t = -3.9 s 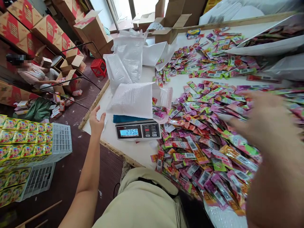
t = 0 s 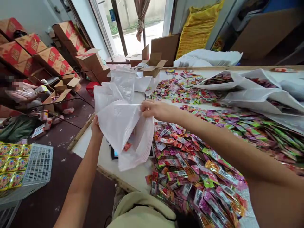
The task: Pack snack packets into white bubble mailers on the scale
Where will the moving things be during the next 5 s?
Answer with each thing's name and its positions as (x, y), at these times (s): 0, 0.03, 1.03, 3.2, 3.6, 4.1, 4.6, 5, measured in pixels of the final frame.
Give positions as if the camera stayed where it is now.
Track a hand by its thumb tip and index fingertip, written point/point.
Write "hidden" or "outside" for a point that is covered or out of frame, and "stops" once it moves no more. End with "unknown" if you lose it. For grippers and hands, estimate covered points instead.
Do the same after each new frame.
white bubble mailer: (124, 130) (123, 129) (126, 124) stops
red snack packet: hidden hidden hidden hidden hidden (148, 131) (197, 144) (198, 144)
right hand: (146, 113)/(146, 119) (146, 113)/(145, 118) (142, 131)/(138, 120) (220, 148)/(224, 143) (138, 137)/(133, 129) (158, 139)/(155, 139) (205, 155)/(207, 151) (206, 155)/(207, 151)

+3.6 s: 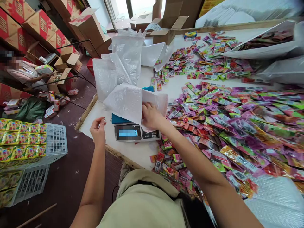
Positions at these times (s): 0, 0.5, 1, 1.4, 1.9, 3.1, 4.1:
red snack packet: hidden (156, 112) (216, 127) (217, 128) hidden hidden hidden
left hand: (104, 120)/(104, 119) (103, 122)/(103, 121) (105, 120)/(105, 119) (104, 120)/(103, 119) (104, 120)/(104, 119) (115, 125)/(108, 118) (130, 126)/(114, 115)
right hand: (143, 119)/(138, 110) (167, 121)/(163, 121) (225, 140)/(227, 135) (226, 140)/(227, 135) (222, 139)/(223, 135) (186, 146)/(182, 143) unknown

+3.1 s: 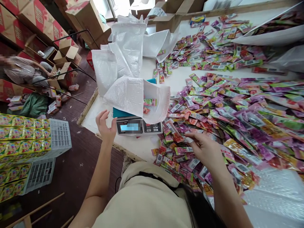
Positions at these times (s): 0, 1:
left hand: (116, 118)/(109, 112) (131, 119)/(115, 108)

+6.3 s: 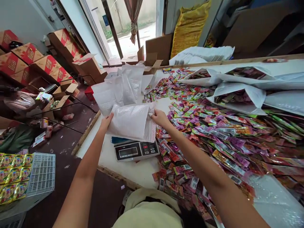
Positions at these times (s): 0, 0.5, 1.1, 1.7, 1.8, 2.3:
bunch of red and pink snack packets: hidden hidden hidden (158, 124) (165, 124) (178, 126)
right hand: (150, 114)/(151, 116) (161, 123)/(159, 122) (136, 124)/(136, 119) (162, 126)/(163, 126) (173, 128)/(175, 128) (183, 131)/(187, 131)

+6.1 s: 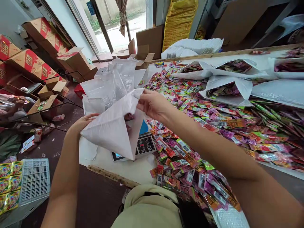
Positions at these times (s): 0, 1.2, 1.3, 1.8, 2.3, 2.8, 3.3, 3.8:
white bubble mailer: (118, 124) (128, 117) (128, 117) (128, 117) (129, 119) stops
bunch of green and pink snack packets: hidden hidden hidden hidden hidden (146, 118) (208, 122) (213, 121)
right hand: (134, 98)/(137, 91) (152, 124)/(151, 125) (153, 124)/(152, 125) (152, 124)/(152, 124) (150, 124)/(144, 119) (149, 122)/(144, 122) (195, 127)/(192, 125) (203, 126)/(202, 125)

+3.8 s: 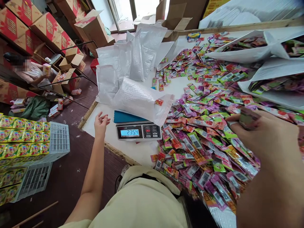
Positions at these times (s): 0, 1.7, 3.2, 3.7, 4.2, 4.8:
right hand: (229, 123)/(227, 121) (241, 128)/(233, 112) (167, 115)/(163, 114) (150, 108)/(147, 106) (146, 104)/(144, 103) (201, 119)/(204, 123)

